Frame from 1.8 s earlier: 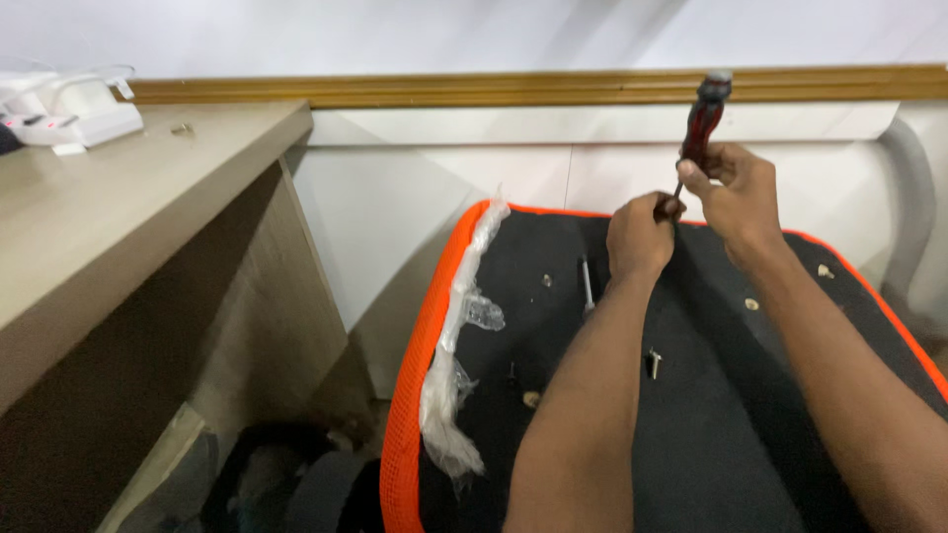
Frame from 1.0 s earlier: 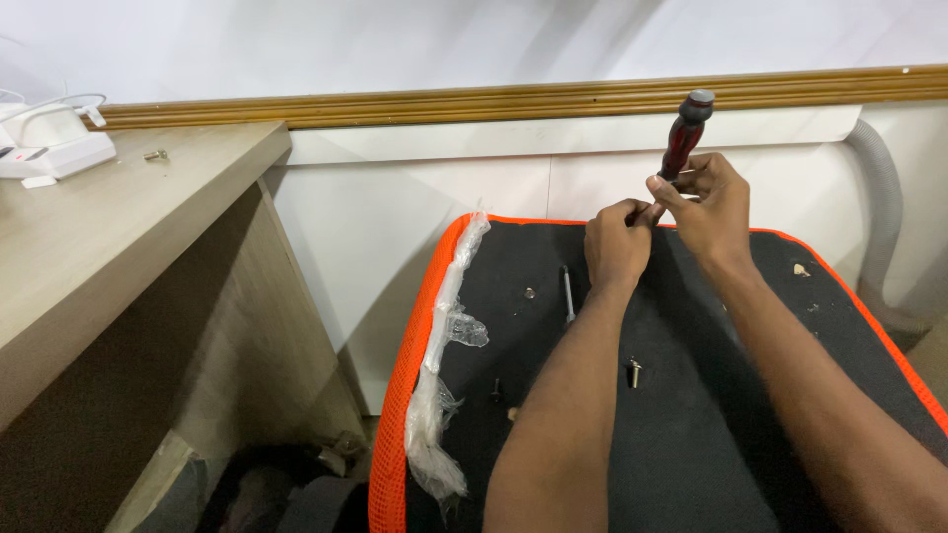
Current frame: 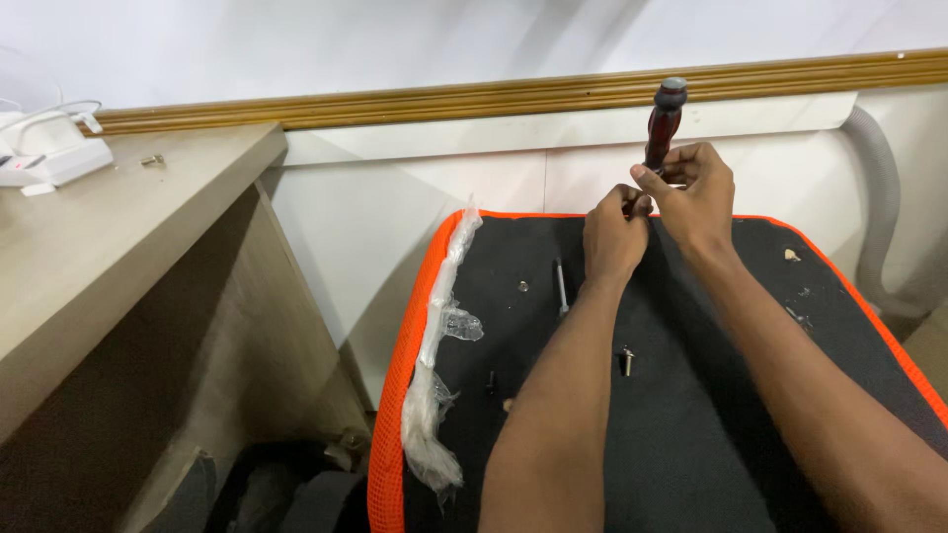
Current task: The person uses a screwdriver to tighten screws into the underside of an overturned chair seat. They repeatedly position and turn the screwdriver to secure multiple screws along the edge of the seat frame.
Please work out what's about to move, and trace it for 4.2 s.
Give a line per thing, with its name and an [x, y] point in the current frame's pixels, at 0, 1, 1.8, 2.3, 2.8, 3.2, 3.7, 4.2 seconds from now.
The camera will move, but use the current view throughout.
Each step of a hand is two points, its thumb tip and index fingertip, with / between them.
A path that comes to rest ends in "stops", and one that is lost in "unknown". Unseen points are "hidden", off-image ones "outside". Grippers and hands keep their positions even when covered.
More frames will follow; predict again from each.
right hand: [638, 167]/[665, 161] [647, 170]/[662, 161] [648, 172]/[660, 157] [647, 172]/[672, 160] [647, 170]/[649, 154] [643, 173]/[661, 161] [645, 176]/[651, 156] [651, 168]/[645, 151]

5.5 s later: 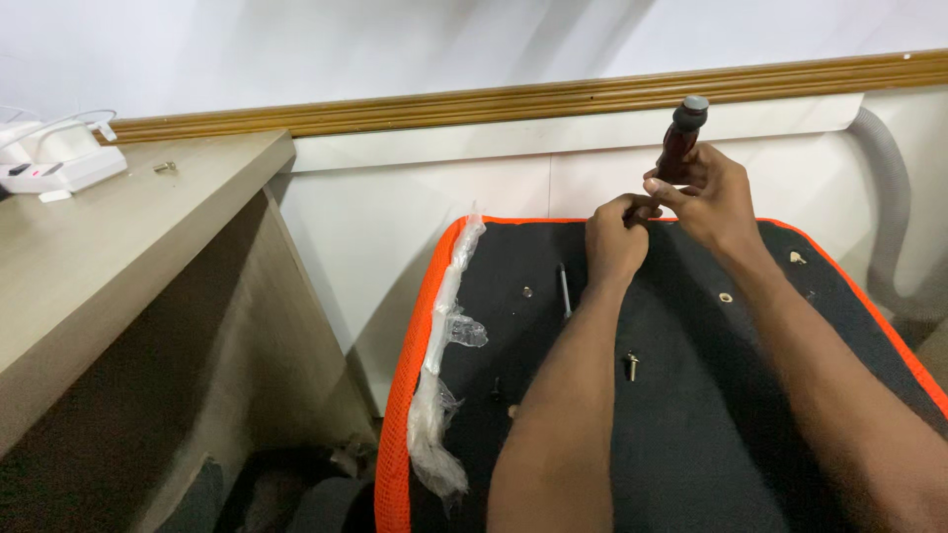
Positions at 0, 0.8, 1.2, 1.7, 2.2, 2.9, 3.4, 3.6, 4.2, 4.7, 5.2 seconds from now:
red and black screwdriver: [677, 148] [680, 146] [662, 149] [663, 141] [666, 147] [668, 145] [669, 145] [690, 136] [762, 168] [748, 207] [750, 212]
left hand: [643, 210]/[655, 206] [640, 217]/[652, 207] [654, 202]/[642, 197] [648, 205]/[659, 204] [652, 208]/[649, 204] [655, 203]/[648, 203] [642, 214]/[647, 207] [651, 212]/[642, 198] [622, 223]/[606, 224] [709, 295]/[696, 281] [735, 312]/[724, 300]
right hand: [651, 182]/[663, 162] [657, 178]/[653, 158] [635, 191]/[657, 171] [660, 171]/[659, 154] [647, 179]/[652, 159] [654, 182]/[662, 165] [651, 177]/[663, 166] [665, 165]/[672, 162] [725, 170]/[722, 169] [720, 203]/[712, 202] [721, 207]/[720, 209]

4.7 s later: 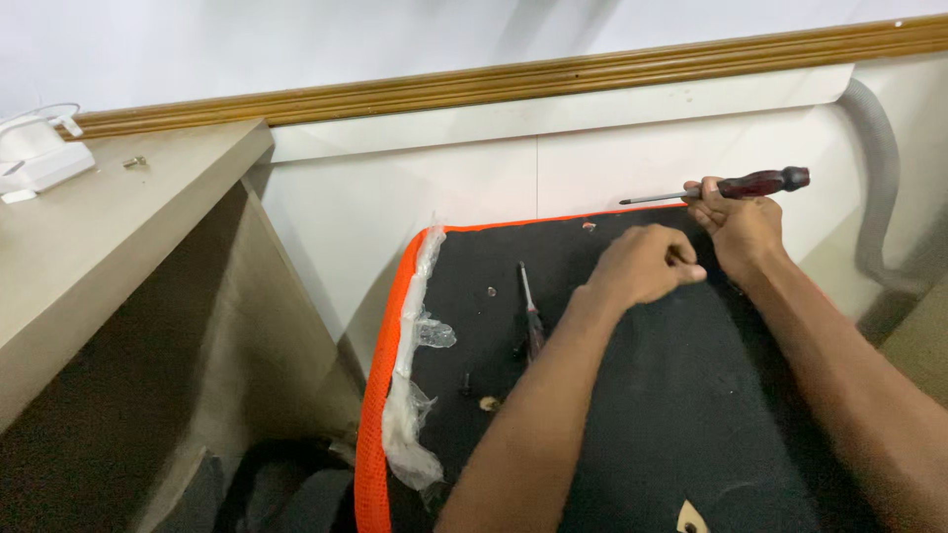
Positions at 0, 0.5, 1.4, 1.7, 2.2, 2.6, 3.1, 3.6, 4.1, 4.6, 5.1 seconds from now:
red and black screwdriver: [736, 187] [738, 192] [739, 201] [734, 200] [776, 183] [738, 178] [734, 183] [691, 180] [682, 169] [671, 176] [685, 175]
left hand: [698, 279]/[686, 265] [725, 294]/[714, 283] [664, 271]/[668, 273] [664, 268]/[655, 266] [658, 272]/[660, 267] [646, 275]/[661, 266] [646, 279]/[659, 267] [642, 268]/[646, 254] [638, 271]/[642, 259] [653, 255]/[644, 247] [641, 263]/[644, 252]
right hand: [707, 185]/[700, 183] [709, 188]/[708, 190] [704, 200]/[704, 201] [702, 198]/[701, 200] [746, 188]/[751, 200] [711, 188]/[720, 197] [704, 191]/[715, 200] [658, 194]/[679, 201] [674, 192]/[662, 187] [646, 200]/[679, 201] [671, 195]/[655, 190]

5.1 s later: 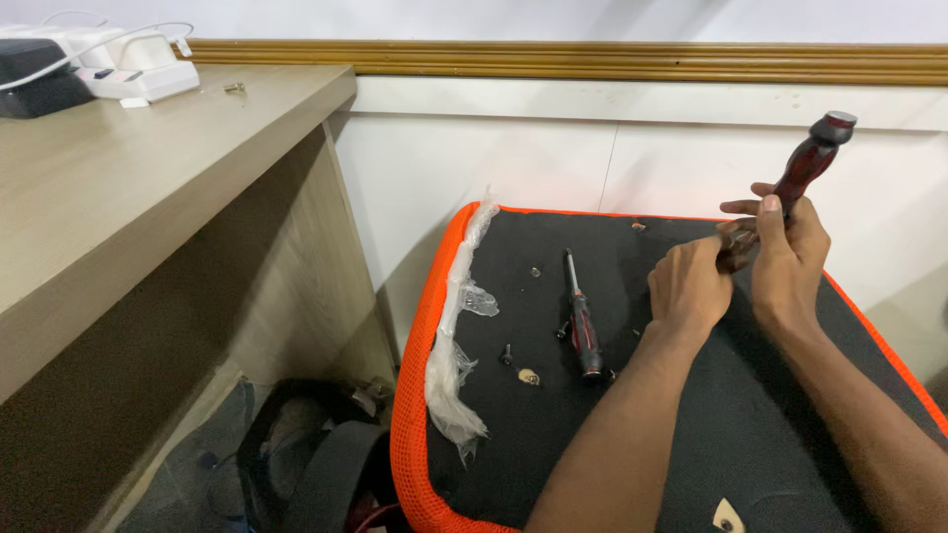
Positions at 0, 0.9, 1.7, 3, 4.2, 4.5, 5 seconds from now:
red and black screwdriver: [795, 179] [793, 195] [797, 193] [780, 194] [778, 184] [788, 188] [789, 190]
left hand: [717, 268]/[723, 257] [724, 268]/[729, 249] [730, 263]/[731, 246] [721, 259]/[731, 242] [724, 260]/[734, 239] [741, 262]/[737, 244] [729, 260]/[734, 242]
right hand: [774, 199]/[755, 191] [745, 210]/[772, 214] [752, 208]/[776, 223] [740, 216]/[742, 222] [761, 211]/[753, 208] [753, 211]/[776, 219] [761, 211]/[753, 209]

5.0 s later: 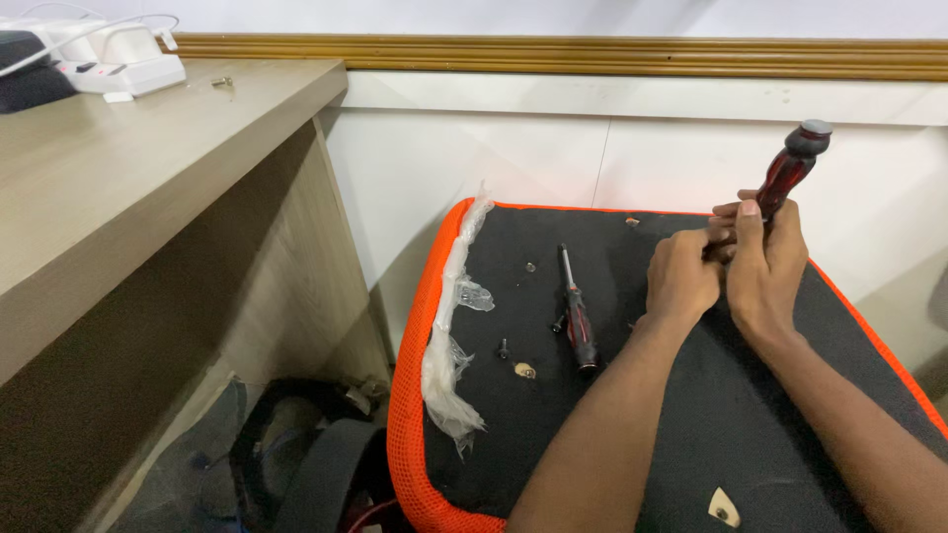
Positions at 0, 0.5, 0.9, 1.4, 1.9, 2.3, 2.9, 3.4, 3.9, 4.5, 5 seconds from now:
red and black screwdriver: [779, 184] [779, 182] [775, 183] [767, 182] [762, 178] [766, 175] [782, 198] [774, 182] [759, 195] [773, 192] [777, 197]
right hand: [752, 204]/[744, 202] [737, 204]/[773, 210] [745, 208]/[740, 202] [726, 209]/[747, 215] [749, 207]/[738, 203] [737, 208]/[764, 216] [733, 209]/[758, 211] [749, 204]/[744, 212] [726, 212]/[748, 222] [748, 208]/[738, 217] [738, 210]/[741, 220]

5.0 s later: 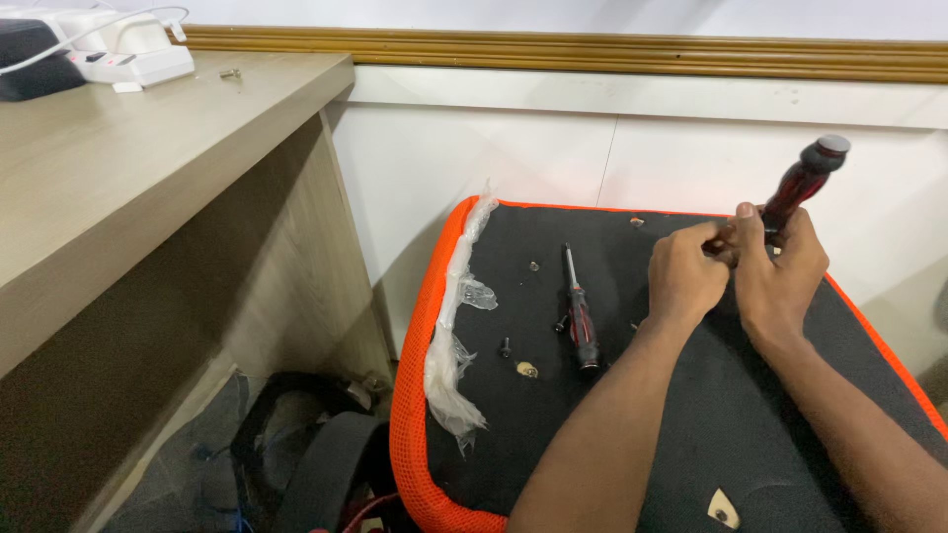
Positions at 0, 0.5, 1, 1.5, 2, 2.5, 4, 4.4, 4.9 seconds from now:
red and black screwdriver: [789, 195] [776, 184] [776, 184] [786, 188] [783, 181] [792, 187] [781, 182] stops
left hand: [726, 252]/[731, 237] [727, 251]/[737, 239] [732, 247]/[727, 237] [729, 248]/[733, 238] [733, 244]/[735, 234] [739, 246]/[736, 247] [740, 248]/[737, 249] [738, 251]/[742, 250] [747, 245]/[742, 242]
right hand: [749, 207]/[753, 218] [762, 214]/[749, 204] [741, 208]/[770, 213] [749, 211]/[753, 210] [754, 209]/[753, 211] [748, 211]/[768, 221] [749, 214]/[780, 216] [752, 215]/[754, 215] [769, 203]/[754, 192]

